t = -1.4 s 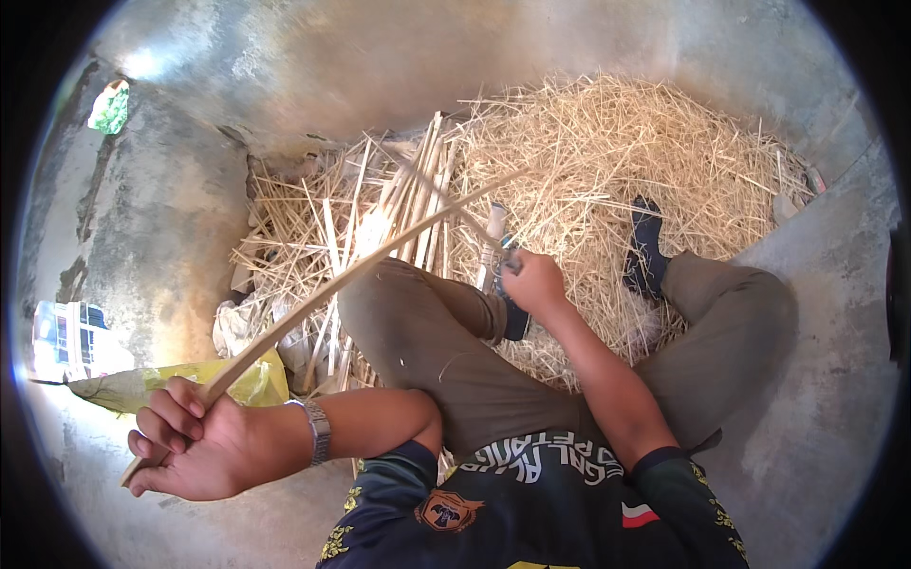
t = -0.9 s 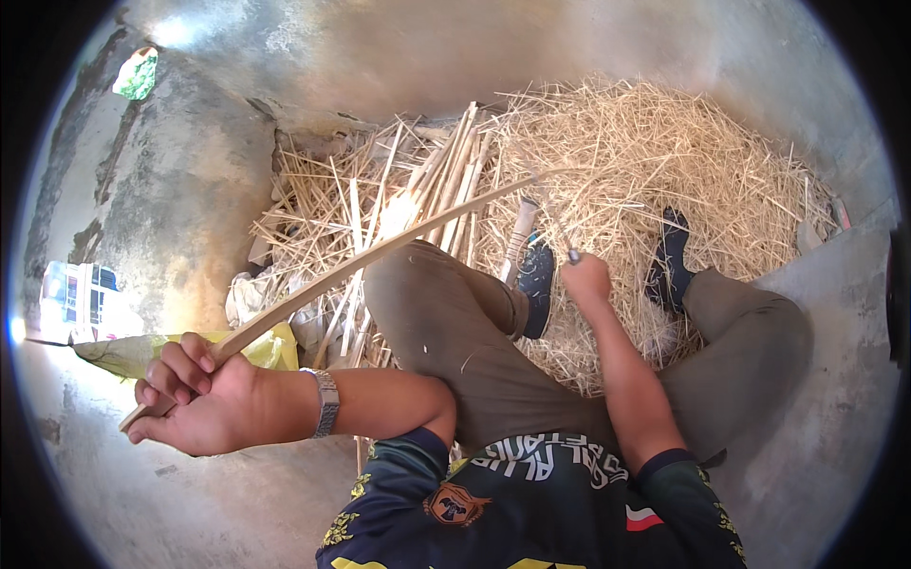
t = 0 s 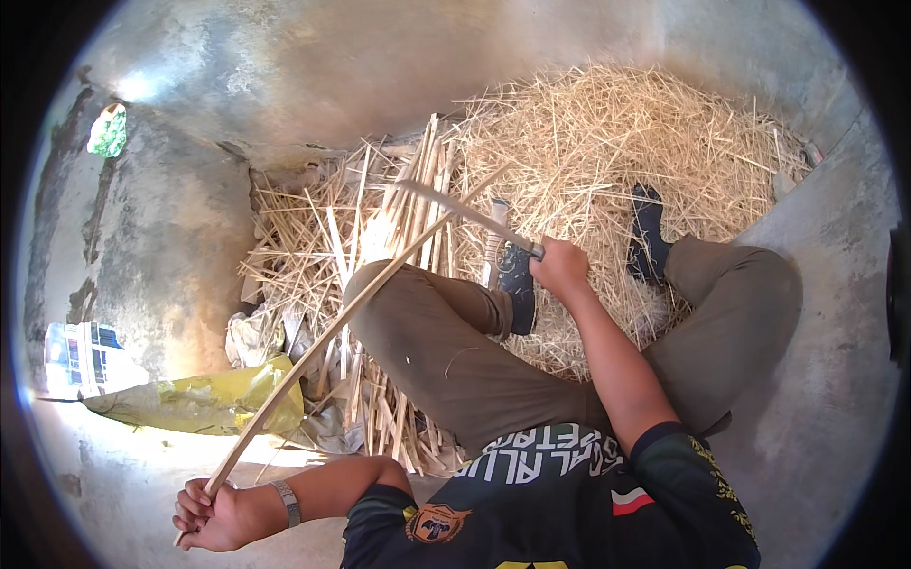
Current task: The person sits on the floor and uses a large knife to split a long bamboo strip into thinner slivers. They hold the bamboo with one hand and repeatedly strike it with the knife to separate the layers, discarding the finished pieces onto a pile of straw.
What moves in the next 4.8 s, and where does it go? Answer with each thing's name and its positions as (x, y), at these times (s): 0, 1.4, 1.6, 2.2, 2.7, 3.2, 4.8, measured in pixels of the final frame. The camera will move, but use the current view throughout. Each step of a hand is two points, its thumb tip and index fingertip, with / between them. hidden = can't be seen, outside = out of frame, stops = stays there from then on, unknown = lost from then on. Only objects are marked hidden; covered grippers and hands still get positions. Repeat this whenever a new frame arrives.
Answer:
long bamboo strip: (330, 331) (343, 308) (331, 307) (336, 307) (340, 302) (342, 299) (337, 306)
large steel knife: (487, 222) (548, 250) (535, 228) (519, 252) (524, 271) (501, 258) (531, 247)
left hand: (181, 550)/(183, 522) (190, 482)/(211, 448) (183, 475)/(209, 442) (185, 469)/(208, 427) (186, 471)/(208, 413) (184, 474)/(207, 413) (189, 481)/(219, 430)
right hand: (540, 258)/(546, 256) (579, 317)/(591, 330) (569, 317)/(579, 328) (560, 325)/(571, 334) (551, 321)/(562, 323) (547, 326)/(562, 330) (554, 318)/(565, 330)

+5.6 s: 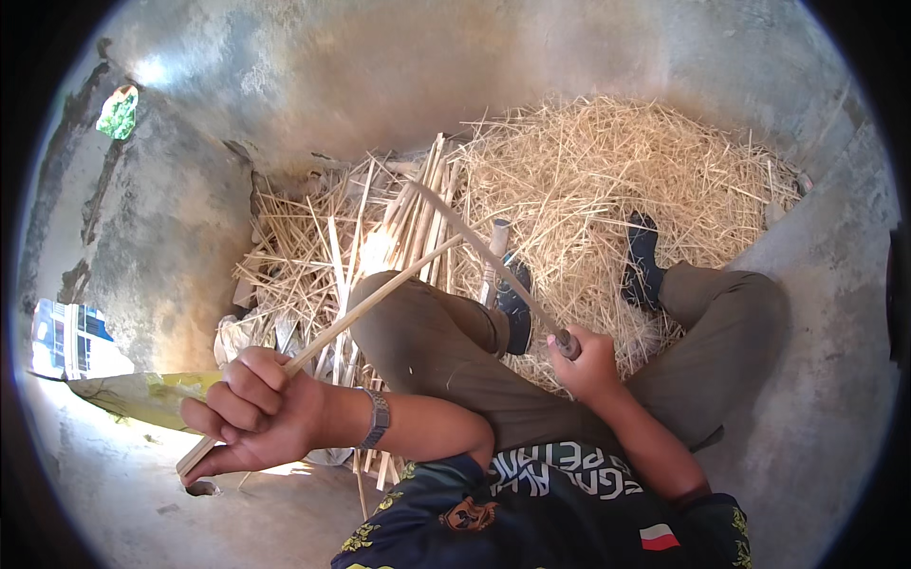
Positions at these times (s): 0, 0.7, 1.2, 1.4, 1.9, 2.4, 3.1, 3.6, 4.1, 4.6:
long bamboo strip: (349, 317) (356, 306) (363, 294) (357, 303) (363, 298) (371, 289) (344, 315) (357, 318) (352, 315) (356, 301)
large steel knife: (501, 269) (522, 284) (514, 277) (473, 309) (507, 276) (465, 249) (450, 278) (450, 278) (443, 288) (455, 297)
left hand: (190, 477)/(227, 428) (184, 473)/(224, 422) (181, 466)/(218, 412) (182, 475)/(216, 419) (180, 472)/(213, 414) (175, 471)/(214, 411) (178, 482)/(214, 420) (188, 486)/(228, 439) (183, 474)/(223, 430) (178, 474)/(214, 426)
right hand: (554, 347)/(564, 350) (558, 346)/(571, 352) (553, 348)/(563, 351) (548, 353)/(557, 352) (540, 324)/(543, 322) (518, 308)/(526, 309) (521, 312)/(532, 314) (520, 314)/(531, 317) (514, 325)/(528, 327) (512, 323)/(520, 321)

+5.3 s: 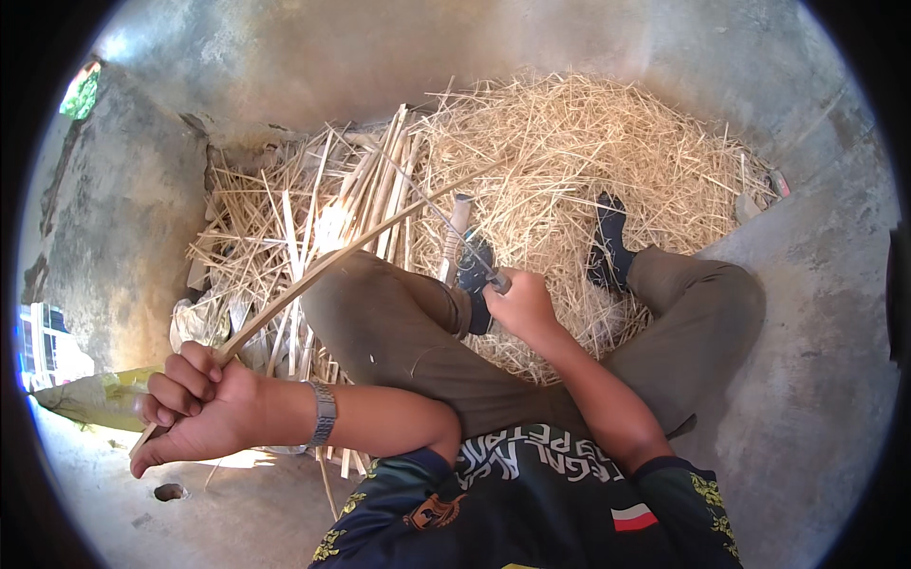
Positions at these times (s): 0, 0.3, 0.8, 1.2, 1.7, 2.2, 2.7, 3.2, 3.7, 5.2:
long bamboo strip: (320, 269) (314, 278) (319, 281) (321, 289) (316, 284) (319, 271) (318, 270) (325, 285) (333, 264) (249, 286)
large steel knife: (455, 232) (435, 232) (462, 243) (419, 268) (445, 267) (434, 230) (443, 238) (449, 258) (451, 241) (529, 238)
left hand: (139, 477)/(164, 407) (143, 484)/(171, 413) (145, 492)/(174, 425) (155, 502)/(184, 440) (147, 486)/(174, 430) (141, 479)/(168, 406) (140, 468)/(167, 404) (159, 497)/(191, 436) (142, 493)/(163, 421) unknown
right hand: (489, 288)/(498, 290) (485, 294)/(497, 300) (489, 290)/(496, 297) (471, 308)/(479, 306) (476, 302)/(484, 305) (475, 298)/(483, 301) (480, 292)/(484, 291) (480, 295)/(482, 298) (477, 288)/(480, 289) (508, 276)/(511, 281)

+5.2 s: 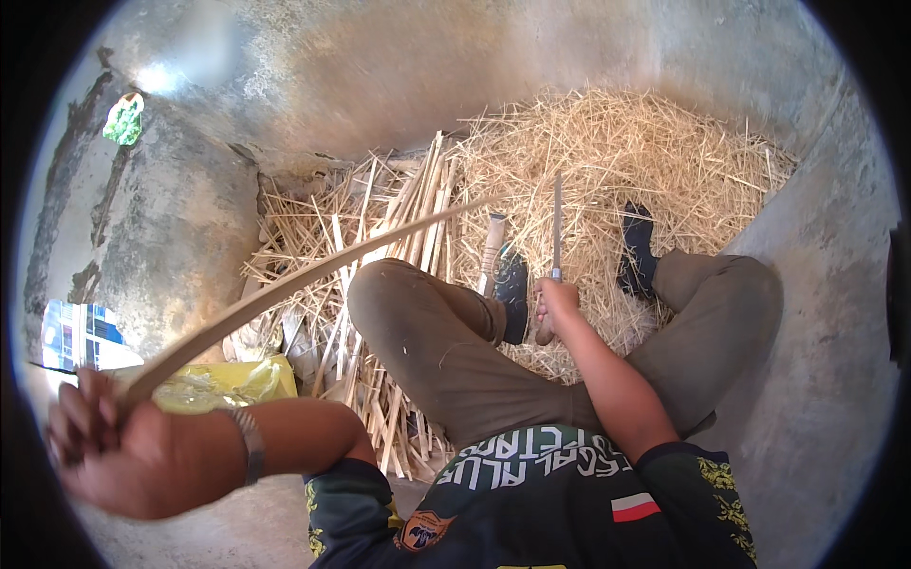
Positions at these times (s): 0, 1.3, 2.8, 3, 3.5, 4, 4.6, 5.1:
long bamboo strip: (299, 279) (446, 98) (431, 94) (423, 95) (413, 104) (421, 96) (422, 106) (431, 104)
large steel knife: (557, 249) (527, 234) (521, 204) (556, 171) (562, 185) (554, 178) (527, 203) (539, 184)
right hand: (538, 286)/(541, 290) (517, 288)/(530, 295) (524, 271)/(536, 288) stops

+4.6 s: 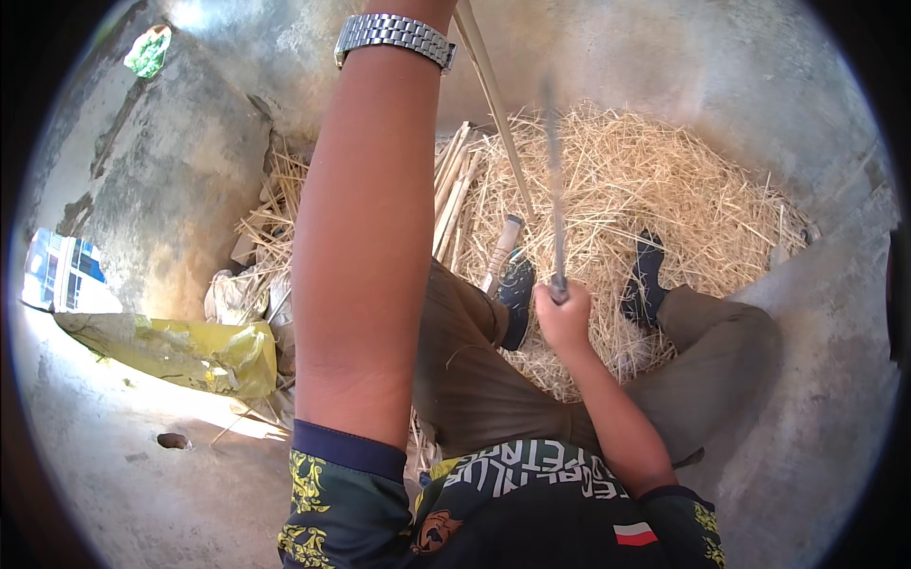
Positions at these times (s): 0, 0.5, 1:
large steel knife: (557, 213) (573, 197) (575, 191)

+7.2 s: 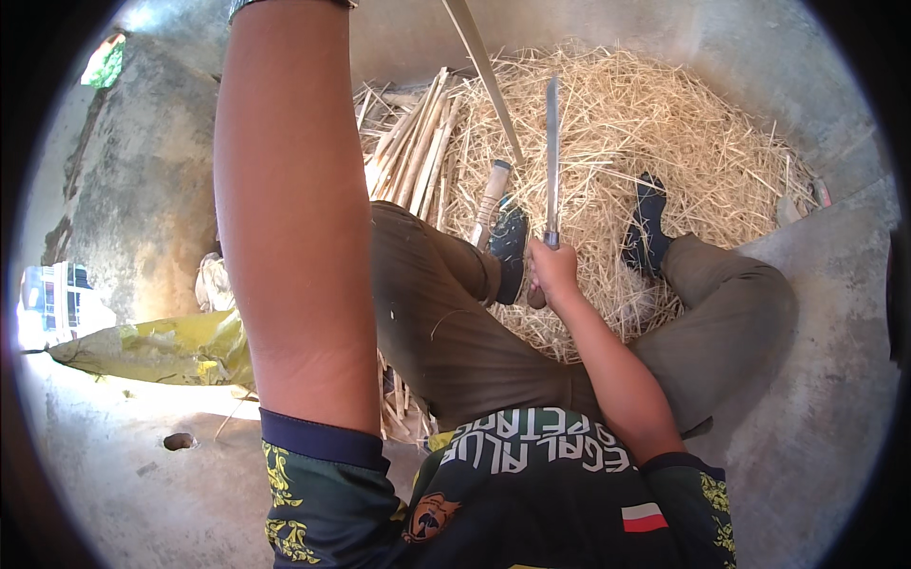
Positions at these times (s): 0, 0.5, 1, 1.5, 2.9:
long bamboo strip: hidden hidden (433, 31) (263, 154) (267, 165)
large steel knife: (552, 185) (559, 183) (566, 162) (550, 143) (509, 161)
right hand: (528, 248)/(533, 257) (528, 244)/(531, 252) (534, 224)/(542, 240) (518, 227)/(528, 241) (477, 292)/(502, 301)

